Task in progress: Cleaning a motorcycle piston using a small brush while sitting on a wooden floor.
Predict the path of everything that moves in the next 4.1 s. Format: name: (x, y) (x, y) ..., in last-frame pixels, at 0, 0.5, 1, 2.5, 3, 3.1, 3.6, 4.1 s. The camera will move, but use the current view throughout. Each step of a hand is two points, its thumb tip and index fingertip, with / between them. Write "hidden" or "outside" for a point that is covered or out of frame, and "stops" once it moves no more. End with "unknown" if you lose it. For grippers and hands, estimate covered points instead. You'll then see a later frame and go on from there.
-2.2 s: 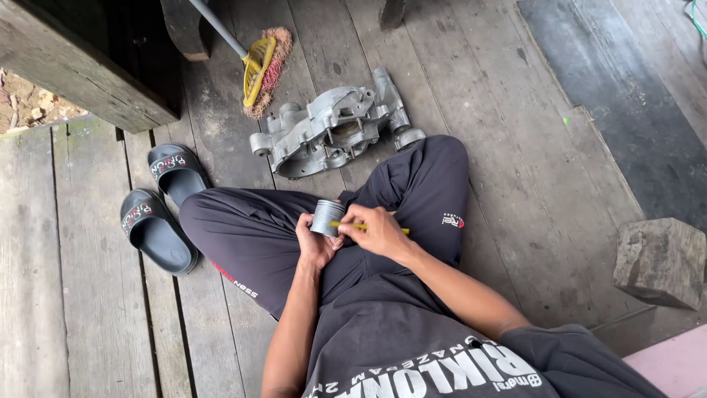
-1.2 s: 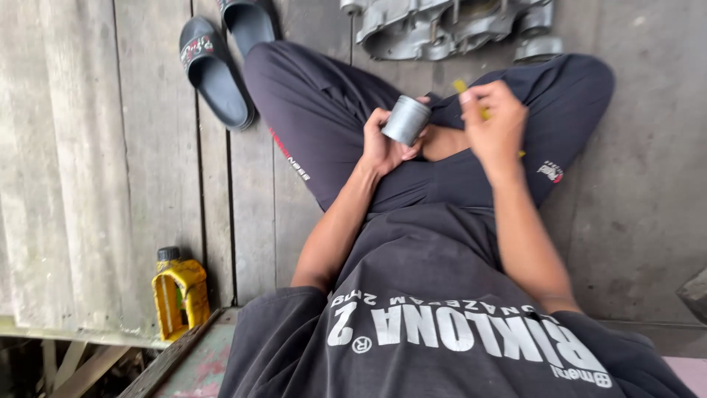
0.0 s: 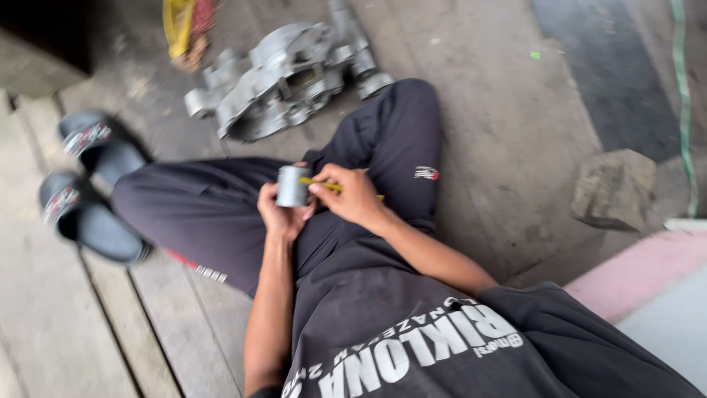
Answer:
silver motorcycle piston: (293, 187) (294, 189) (295, 192) (288, 184) (284, 176) (285, 178) stops
small yellow brush: (340, 189) (339, 197) (343, 193) (333, 195) (330, 181) (329, 183) (339, 156) (323, 110)
left hand: (277, 186)/(303, 161) (276, 184)/(305, 168) (277, 187)/(307, 170) (271, 178)/(300, 170) (264, 171)/(291, 166) (266, 174)/(292, 170) (266, 180)/(301, 166) (272, 181)/(300, 159)
right hand: (315, 189)/(315, 183) (313, 201)/(315, 195) (316, 197)/(319, 192) (302, 199)/(301, 193) (306, 182)/(305, 178) (304, 182)/(305, 179) (321, 154)/(322, 150) (307, 106)/(308, 104)

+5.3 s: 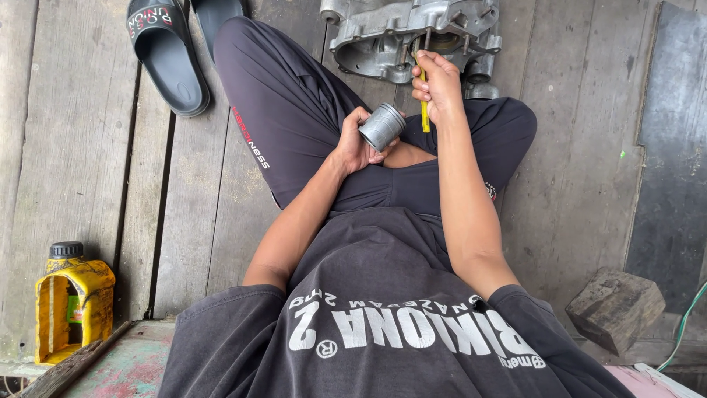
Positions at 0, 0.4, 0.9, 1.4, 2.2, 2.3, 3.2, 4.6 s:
silver motorcycle piston: (382, 127) (379, 123) (380, 121) (380, 125) (381, 127) (381, 127) (376, 130) (364, 121)
small yellow brush: (424, 88) (436, 71) (439, 115) (418, 152) (408, 169) (416, 156) (422, 154) (430, 137)
left hand: (368, 114)/(405, 115) (366, 111)/(401, 110) (365, 106)/(393, 120) (367, 110)/(387, 126) (367, 113)/(391, 123) (369, 115)/(388, 125) (363, 120)/(398, 112) (349, 112)/(385, 98)
right hand: (422, 54)/(419, 54) (433, 67)/(434, 71) (433, 107)/(431, 105) (403, 136)/(402, 135) (383, 150)/(383, 151) (399, 140)/(399, 138) (402, 139)/(403, 137) (415, 141)/(417, 131)

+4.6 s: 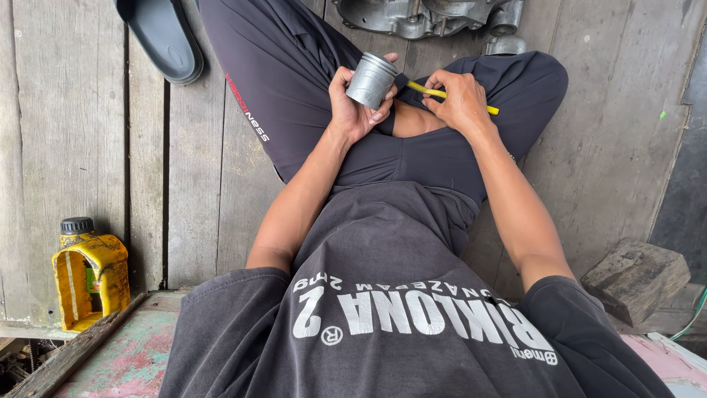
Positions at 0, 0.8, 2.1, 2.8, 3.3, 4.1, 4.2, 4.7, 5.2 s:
silver motorcycle piston: (371, 81) (369, 79) (381, 83) (377, 88) (379, 87) (369, 84) (370, 84) (373, 84) (386, 88)
small yellow brush: (446, 96) (455, 50) (422, 109) (452, 97) (430, 103) (455, 89) (437, 102) (438, 97) (438, 106)
left hand: (355, 71)/(395, 53) (352, 71)/(393, 52) (367, 75)/(400, 59) (360, 74)/(397, 67) (363, 73)/(393, 71) (353, 75)/(388, 58) (352, 76)/(387, 59) (356, 74)/(392, 64) (374, 76)/(400, 67)
right hand: (429, 101)/(431, 90) (436, 48)/(444, 37) (398, 98)/(401, 89) (430, 85)/(430, 82) (412, 87)/(411, 84) (435, 82)/(433, 71) (418, 97)/(409, 90) (425, 84)/(421, 73) (419, 86)/(417, 80)

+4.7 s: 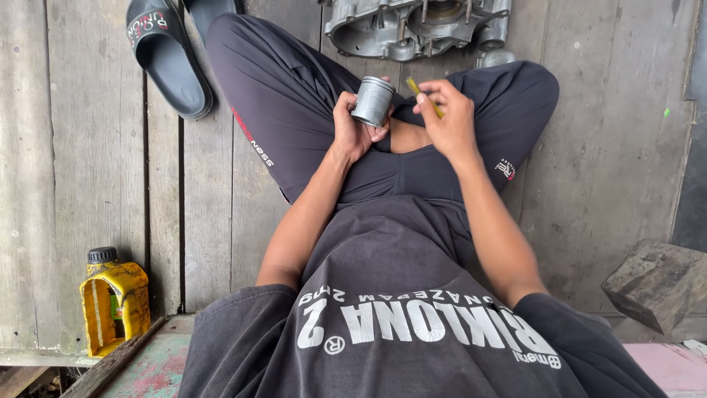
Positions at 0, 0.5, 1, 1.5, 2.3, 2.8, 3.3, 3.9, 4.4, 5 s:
silver motorcycle piston: (373, 102) (385, 105) (386, 103) (386, 106) (384, 105) (385, 105) (383, 108) (386, 106) stops
small yellow brush: (435, 109) (434, 118) (437, 127) (433, 135) (431, 134) (433, 141) (439, 141) (437, 147) (437, 150) (448, 142)
left hand: (356, 94)/(390, 82) (373, 94)/(397, 84) (374, 90)/(401, 85) (375, 88)/(398, 90) (373, 88)/(392, 88) (374, 92)/(397, 91) (373, 96)/(402, 85) (374, 96)/(407, 79) (372, 97)/(406, 77) (373, 93)/(405, 72)
right hand: (422, 98)/(418, 88) (414, 101)/(412, 96) (417, 110)/(416, 103) (411, 119)/(412, 114) (411, 115)/(411, 111) (410, 123)/(409, 116) (422, 124)/(420, 119) (417, 129)/(416, 130) (416, 133)/(417, 138) (427, 123)/(426, 124)

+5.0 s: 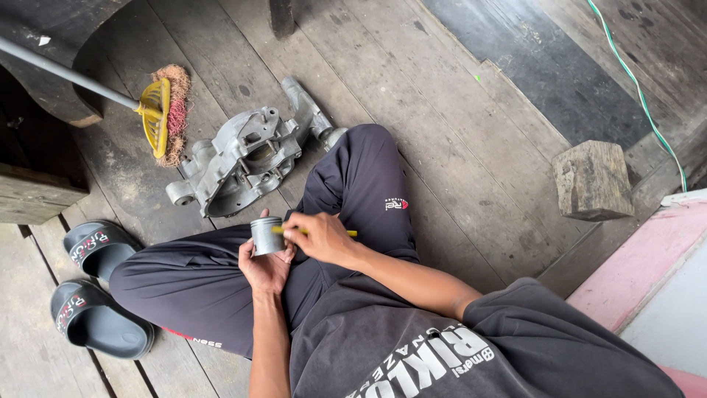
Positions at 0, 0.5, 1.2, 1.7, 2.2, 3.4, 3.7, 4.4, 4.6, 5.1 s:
small yellow brush: (313, 231) (308, 235) (301, 245) (307, 241) (307, 249) (303, 251) (300, 243) (298, 229) (299, 232) (296, 257)
left hand: (249, 240)/(264, 208) (244, 243)/(257, 211) (245, 237)/(265, 211) (247, 247)/(267, 212) (250, 251)/(272, 220) (263, 248)/(274, 221) (263, 249)/(265, 225) (264, 240)/(261, 220) (259, 238)/(257, 220) (245, 244)/(253, 224)
right hand: (287, 233)/(287, 234) (281, 238)/(282, 238) (278, 252)/(280, 251) (280, 248)/(283, 246) (282, 254)/(284, 250) (279, 258)/(280, 255) (278, 244)/(278, 242) (279, 229)/(278, 226) (279, 232)/(280, 230) (271, 260)/(271, 256)

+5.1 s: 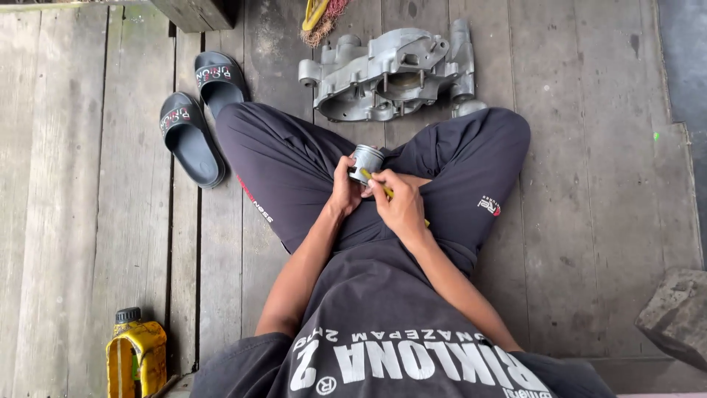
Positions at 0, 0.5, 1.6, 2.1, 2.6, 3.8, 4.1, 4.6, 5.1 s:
silver motorcycle piston: (366, 165) (372, 163) (372, 173) (368, 171) (383, 172) stops
small yellow brush: (393, 196) (403, 192) (415, 190) (414, 187) (426, 189) (427, 191) (424, 193) (418, 201) (415, 203)
left hand: (355, 156)/(368, 144) (360, 150)/(384, 154) (360, 165)/(391, 158) (357, 157)/(386, 162) (373, 159)/(399, 168) (370, 162)/(400, 161) (370, 160)/(399, 163) stops
right hand: (372, 184)/(374, 181) (383, 180)/(383, 176) (397, 176)/(397, 174) (393, 176)/(393, 173) (406, 176)/(405, 176) (407, 178)/(407, 179) (401, 182)/(402, 184) (395, 190)/(396, 191) (390, 194)/(393, 194)

